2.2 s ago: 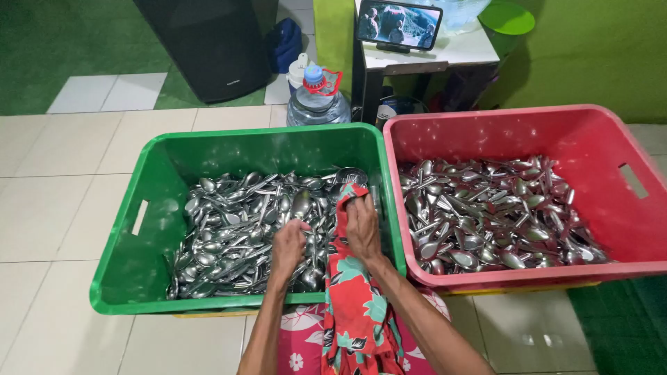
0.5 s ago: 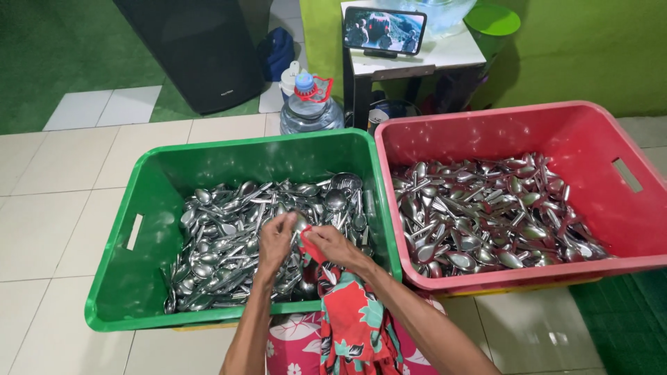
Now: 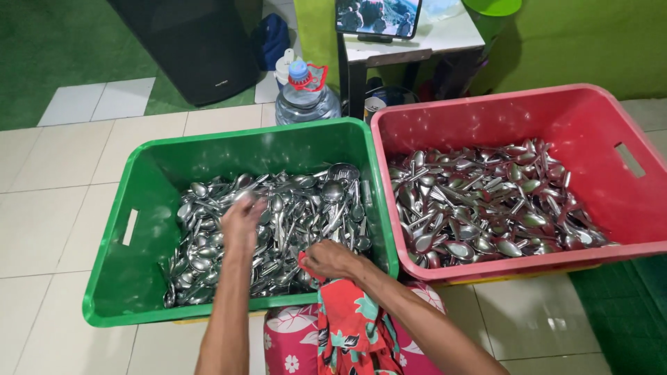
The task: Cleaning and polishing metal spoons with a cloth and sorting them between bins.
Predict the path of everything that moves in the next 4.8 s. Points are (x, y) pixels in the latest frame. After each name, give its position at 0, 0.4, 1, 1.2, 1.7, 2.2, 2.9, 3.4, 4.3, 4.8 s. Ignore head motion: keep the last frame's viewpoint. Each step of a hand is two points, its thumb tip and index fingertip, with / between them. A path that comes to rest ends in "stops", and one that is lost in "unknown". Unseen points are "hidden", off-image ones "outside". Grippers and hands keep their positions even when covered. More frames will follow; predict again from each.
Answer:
red floral cloth: (352, 321) (355, 322) (353, 312) (352, 313) (350, 295) (351, 295) (351, 290) (352, 291) (351, 300) (353, 308)
metal spoon: hidden hidden hidden hidden (308, 214) (310, 225) (317, 215) (315, 222) (299, 203) (275, 213)
left hand: (245, 200)/(246, 200) (292, 210)/(292, 212) (284, 230)/(283, 236) (283, 234)/(280, 235) (298, 237)/(303, 238) (305, 241)/(311, 242) (296, 237)/(303, 233) (303, 241)/(309, 239) (295, 214)/(294, 210) (264, 197)/(275, 194)
right hand: (307, 261)/(317, 270) (312, 262)/(323, 267) (311, 259)/(322, 265) (312, 256)/(319, 262) (332, 194)/(330, 191) (319, 206)/(317, 207) (341, 189)/(335, 176) (331, 197)/(325, 194) (314, 211)/(309, 219) (308, 232)/(310, 245)

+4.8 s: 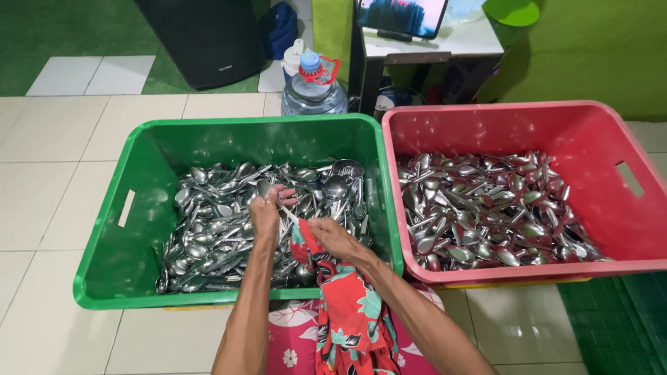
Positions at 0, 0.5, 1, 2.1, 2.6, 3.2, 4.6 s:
metal spoon: (280, 206) (274, 206) (321, 215) hidden (344, 195) (336, 201) (313, 213)
left hand: (271, 189)/(281, 186) (273, 201)/(284, 194) (321, 210)/(327, 202) (313, 229)/(321, 228) (338, 225)/(324, 205) (331, 234)/(327, 260) (304, 218)/(316, 224)
right hand: (311, 228)/(313, 241) (342, 211)/(333, 215) (322, 199)/(323, 197) (319, 202)/(317, 195) (340, 193)/(337, 205) (330, 198)/(330, 209) (323, 204)/(319, 200)

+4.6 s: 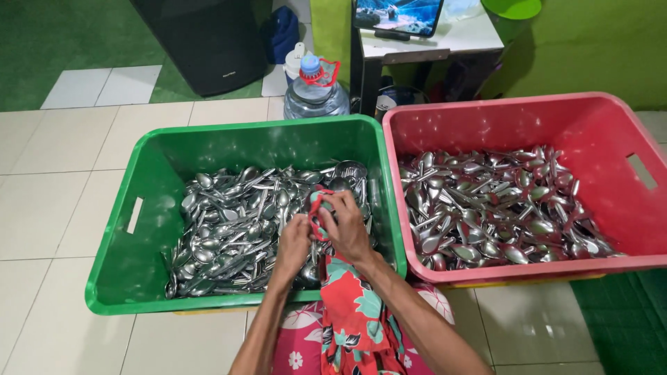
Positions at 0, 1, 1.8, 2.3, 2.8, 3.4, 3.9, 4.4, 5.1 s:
metal spoon: (313, 216) (322, 223) (321, 254) (312, 233) (302, 214) (283, 202) (298, 220) (314, 238) (308, 206)
left hand: (305, 221)/(317, 226) (319, 234)/(325, 225) (312, 200)/(325, 199) (288, 197)/(299, 198) (295, 195)/(304, 200) (290, 207)/(301, 204) (309, 232)/(321, 245) (310, 247)/(315, 243) (304, 206)/(306, 203)
right hand: (322, 207)/(318, 203) (347, 201)/(337, 208) (308, 219)/(312, 230) (314, 215)/(314, 228) (308, 227)/(309, 234) (304, 232)/(312, 247) (320, 213)/(319, 205) (326, 206)/(322, 206) (314, 219)/(311, 223)

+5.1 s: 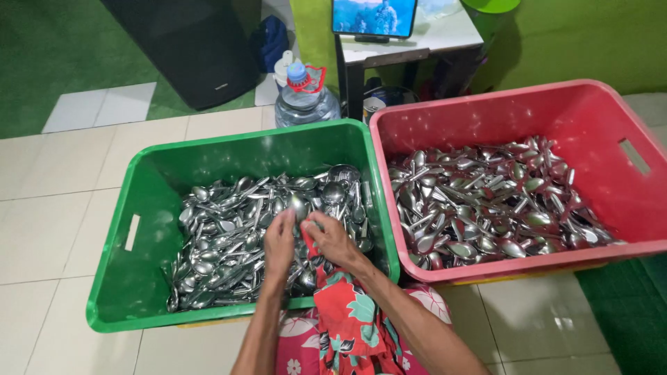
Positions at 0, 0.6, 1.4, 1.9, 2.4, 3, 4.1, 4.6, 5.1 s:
red floral cloth: (349, 318) (351, 327) (343, 291) (359, 271) (358, 294) (356, 282) (353, 299) (354, 301) (353, 306)
metal spoon: (298, 214) (224, 201) hidden hidden hidden hidden hidden hidden hidden
left hand: (294, 214)/(296, 210) (218, 195)/(224, 193) (340, 241)/(337, 246) (366, 234)/(357, 231) (307, 229)/(306, 233) (304, 244)/(301, 248) (310, 234)/(321, 248) (310, 234)/(319, 249) (302, 231)/(313, 244)
right hand: (304, 226)/(302, 230) (298, 269)/(300, 270) (320, 200)/(315, 186) (353, 164)/(353, 158) (344, 191)/(348, 186) (343, 196)/(349, 183) (321, 202)/(312, 193) (320, 205)/(311, 199) (317, 211)/(306, 205)

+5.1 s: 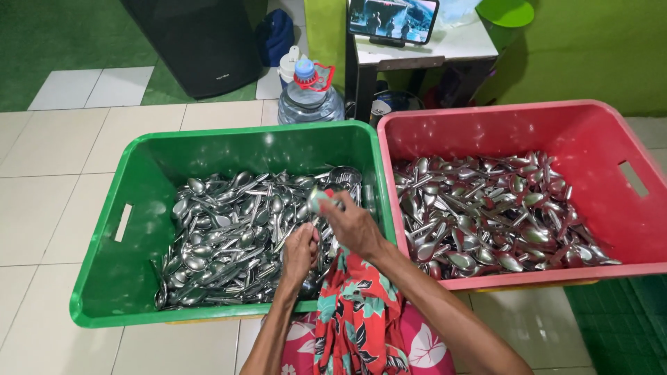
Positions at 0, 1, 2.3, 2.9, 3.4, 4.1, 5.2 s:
red floral cloth: (357, 307) (357, 303) (358, 304) (356, 293) (357, 290) (364, 290) (349, 300)
metal spoon: (317, 214) (320, 219) (317, 219) (319, 215) (323, 199) (344, 199) (295, 212)
left hand: (307, 227)/(317, 242) (313, 231)/(322, 240) (311, 233)/(313, 239) (315, 228)/(325, 235) (324, 211)/(335, 224) (367, 254)/(360, 269) (277, 202)/(282, 214)
right hand: (326, 209)/(315, 202) (333, 205)/(339, 208) (327, 204)/(325, 200) (334, 198)/(330, 190) (326, 207)/(328, 202) (346, 193)/(351, 188) (331, 204)/(328, 203)

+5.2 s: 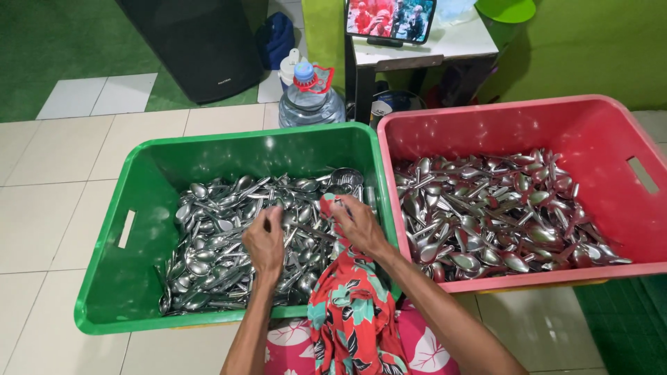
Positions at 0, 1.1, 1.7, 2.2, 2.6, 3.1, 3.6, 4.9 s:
metal spoon: (297, 214) (289, 223) (304, 225) (295, 224) (296, 232) (291, 212) (296, 212) (323, 227)
left hand: (278, 204)/(284, 216) (258, 206)/(261, 211) (290, 228)/(296, 228) (280, 228)/(287, 225) (278, 228)/(284, 229) (307, 222)/(313, 217) (299, 230)/(307, 229) (318, 242)/(326, 242)
right hand: (333, 206)/(330, 204) (318, 236)/(322, 239) (324, 212)/(317, 201) (322, 219)/(305, 209) (319, 246)/(317, 237) (318, 234)/(314, 230) (332, 213)/(325, 209) (339, 201)/(334, 196)

